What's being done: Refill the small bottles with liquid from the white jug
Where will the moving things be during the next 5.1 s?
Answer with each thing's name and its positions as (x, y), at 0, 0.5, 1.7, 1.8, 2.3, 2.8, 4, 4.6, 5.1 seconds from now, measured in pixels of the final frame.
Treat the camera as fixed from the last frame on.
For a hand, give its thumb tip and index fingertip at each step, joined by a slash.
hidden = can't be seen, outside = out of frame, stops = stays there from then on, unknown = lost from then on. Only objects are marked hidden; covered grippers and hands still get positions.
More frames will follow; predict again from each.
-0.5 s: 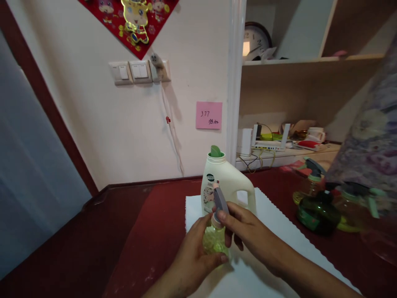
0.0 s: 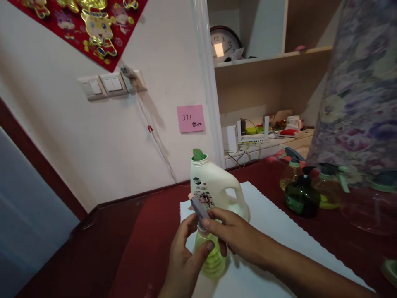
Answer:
gray spray head with pink trigger: (200, 210) (204, 215) (199, 219) (199, 219) (195, 225) (203, 216) (196, 221) stops
left hand: (210, 240)/(198, 213) (205, 226)/(207, 219) (203, 231)/(202, 222) (204, 231)/(203, 223) (202, 230)/(202, 223) (205, 231)/(204, 222) (208, 230)/(205, 222) (208, 234)/(205, 223) (212, 232)/(204, 224)
right hand: (199, 216)/(200, 225) (211, 236)/(207, 226) (210, 228)/(204, 227) (214, 223)/(208, 222) (198, 223)/(194, 218) (220, 238)/(220, 247) (207, 220)/(191, 220) (208, 221)/(192, 220) (204, 221)/(191, 220)

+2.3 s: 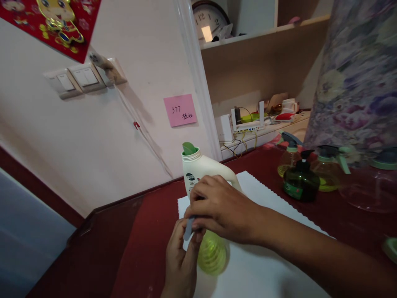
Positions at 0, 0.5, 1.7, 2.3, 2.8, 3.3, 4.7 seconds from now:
gray spray head with pink trigger: (190, 225) (198, 214) (190, 222) stops
left hand: (198, 230)/(198, 222) (201, 232)/(199, 220) (203, 230)/(201, 220) (204, 233)/(201, 221) (208, 231)/(200, 223) (211, 233)/(198, 222) (205, 232)/(199, 222)
right hand: (191, 225)/(187, 220) (215, 240)/(215, 250) (200, 221)/(183, 222) (201, 222)/(184, 222) (197, 222)/(183, 223) (195, 225)/(181, 222) (197, 223)/(186, 225)

